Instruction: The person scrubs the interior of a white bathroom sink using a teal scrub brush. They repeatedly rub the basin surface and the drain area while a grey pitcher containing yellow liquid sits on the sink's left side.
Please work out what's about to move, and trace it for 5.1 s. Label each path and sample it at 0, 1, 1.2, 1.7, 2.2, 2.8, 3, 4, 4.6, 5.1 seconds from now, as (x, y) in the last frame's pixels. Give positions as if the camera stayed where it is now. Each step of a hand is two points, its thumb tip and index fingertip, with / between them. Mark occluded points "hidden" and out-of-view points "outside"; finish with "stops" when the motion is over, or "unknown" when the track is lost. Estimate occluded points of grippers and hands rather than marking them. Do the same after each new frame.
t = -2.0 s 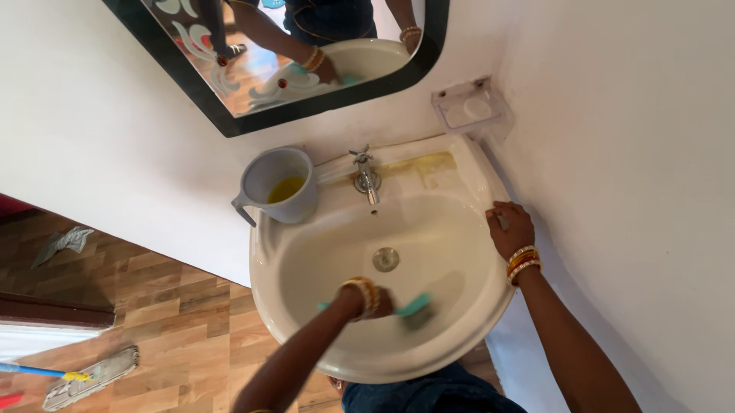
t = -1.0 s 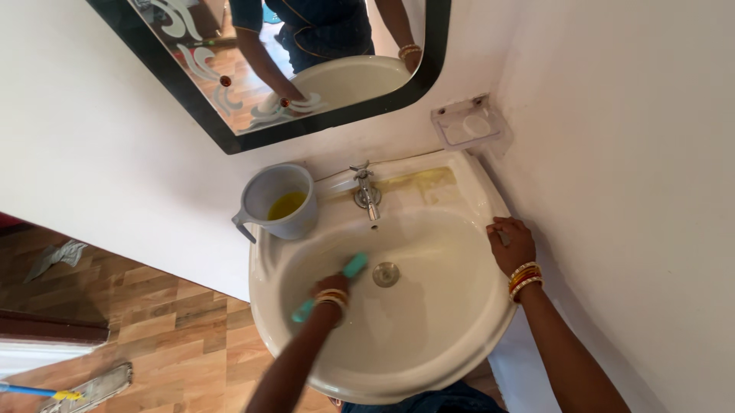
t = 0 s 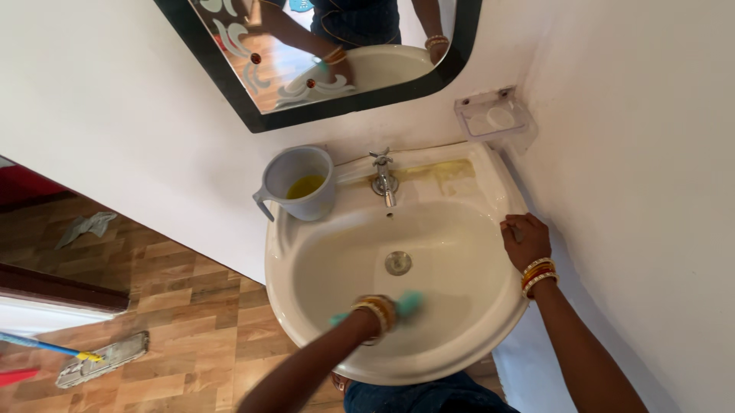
teal scrub brush: (382, 310) (314, 276) (313, 276) (310, 262) (403, 326) (412, 315) (349, 306) (430, 296) (350, 275) (417, 311)
left hand: (379, 330)/(389, 323) (315, 301)/(313, 290) (313, 302)/(316, 288) (316, 287)/(310, 278) (398, 332)/(414, 327) (412, 325)/(425, 308) (358, 323)/(359, 317) (432, 307)/(443, 294) (357, 265)/(349, 266) (416, 317)/(415, 313)

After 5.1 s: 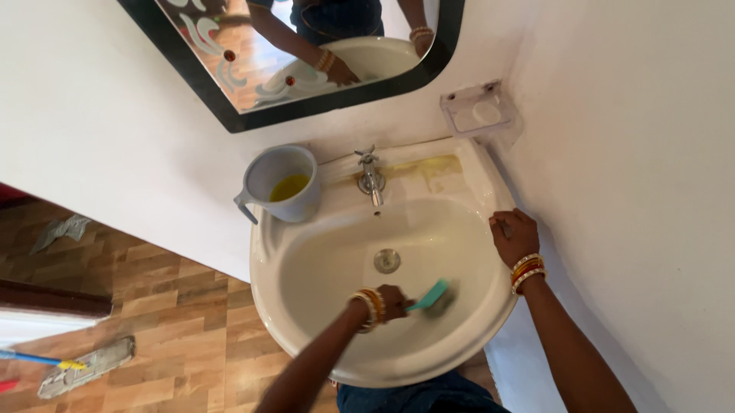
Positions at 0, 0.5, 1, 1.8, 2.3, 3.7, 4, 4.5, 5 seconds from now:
teal scrub brush: (408, 307) (426, 300) (339, 297) (332, 276) (408, 304) (346, 284) (417, 294) (360, 277) (344, 269)
left hand: (407, 313)/(406, 309) (424, 309)/(421, 308) (344, 306)/(343, 301) (341, 278)/(334, 274) (412, 313)/(412, 305) (356, 291)/(352, 285) (411, 303)/(422, 289) (362, 279)/(359, 278) (349, 278)/(347, 272)

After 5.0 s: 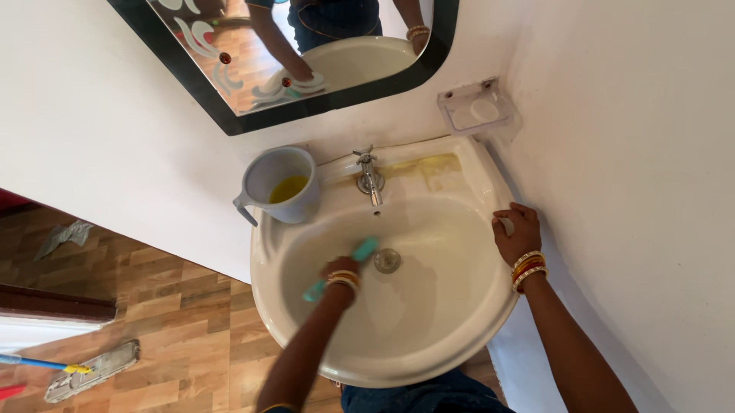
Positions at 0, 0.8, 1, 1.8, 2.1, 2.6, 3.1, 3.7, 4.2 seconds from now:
teal scrub brush: (343, 267) (371, 314) (393, 300) (436, 280) (430, 300) (433, 304) (300, 270) (336, 241) (405, 228)
left hand: (349, 277)/(347, 270) (377, 323)/(387, 315) (397, 305)/(402, 296) (448, 282)/(448, 288) (440, 299)/(418, 314) (437, 309)/(442, 300) (312, 269)/(305, 265) (347, 239)/(353, 226) (409, 226)/(414, 213)

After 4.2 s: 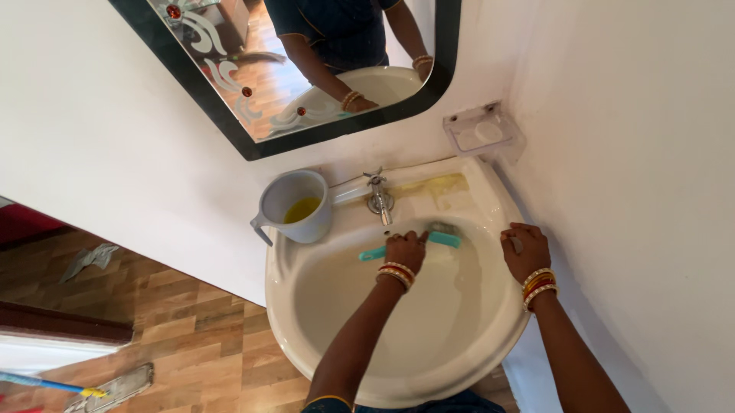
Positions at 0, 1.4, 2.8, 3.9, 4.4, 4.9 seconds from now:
teal scrub brush: (411, 243) (304, 288) (369, 289) (453, 285) (401, 327) (464, 292)
left hand: (415, 241)/(420, 229) (304, 312)/(298, 298) (375, 289)/(372, 287) (462, 272)/(466, 278) (411, 333)/(401, 331) (479, 282)/(483, 288)

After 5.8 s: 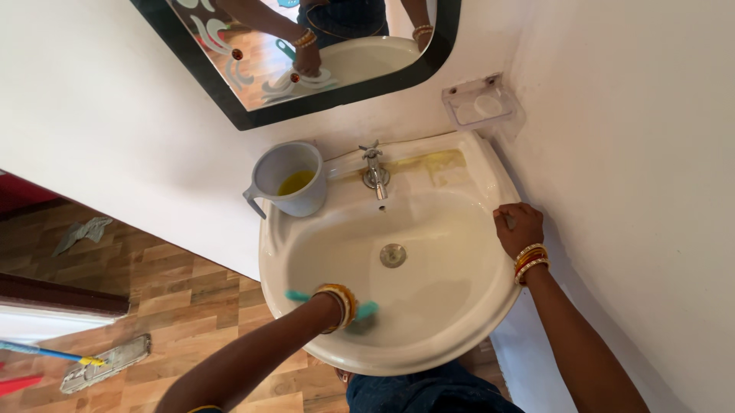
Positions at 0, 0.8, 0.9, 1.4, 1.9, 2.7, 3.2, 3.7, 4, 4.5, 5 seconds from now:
teal scrub brush: (334, 305) (323, 288) (386, 304) (329, 278) (366, 269) (336, 267) (400, 263) (418, 265) (354, 269) (434, 283) (403, 275)
left hand: (355, 320)/(351, 314) (355, 322)/(355, 314) (403, 322)/(405, 313) (341, 284)/(332, 274) (377, 265)/(372, 257) (350, 268)/(345, 261) (407, 265)/(406, 248) (420, 269)/(421, 249) (365, 281)/(361, 267) (433, 290)/(435, 273) (404, 296)/(403, 282)

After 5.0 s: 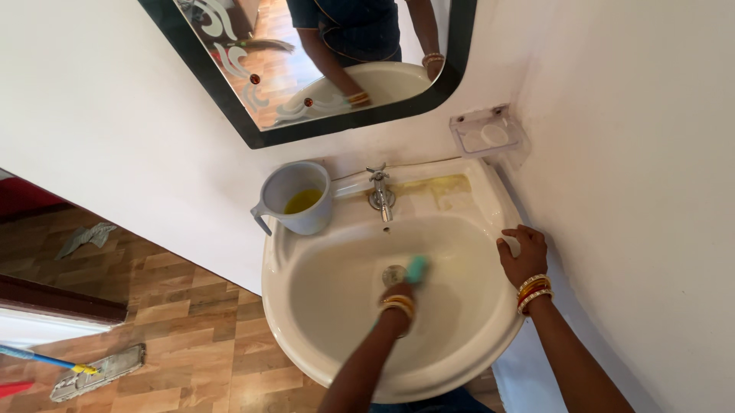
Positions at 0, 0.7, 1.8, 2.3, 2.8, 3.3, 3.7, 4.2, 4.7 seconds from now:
teal scrub brush: (404, 291) (394, 290) (386, 314) (427, 307) (402, 310) (385, 309) (440, 296) (374, 312) (440, 294)
left hand: (405, 313)/(404, 299) (400, 297)/(398, 285) (399, 315)/(378, 299) (373, 303)/(370, 302) (288, 269)/(261, 271) (278, 267)/(263, 266) (273, 264)/(261, 265) stops
right hand: (500, 243)/(505, 235) (500, 246)/(503, 240) (412, 327)/(417, 306) (440, 337)/(436, 316) (404, 329)/(408, 319) (384, 326)/(387, 310) (451, 315)/(443, 286) (385, 331)/(378, 311) (438, 301)/(442, 304)

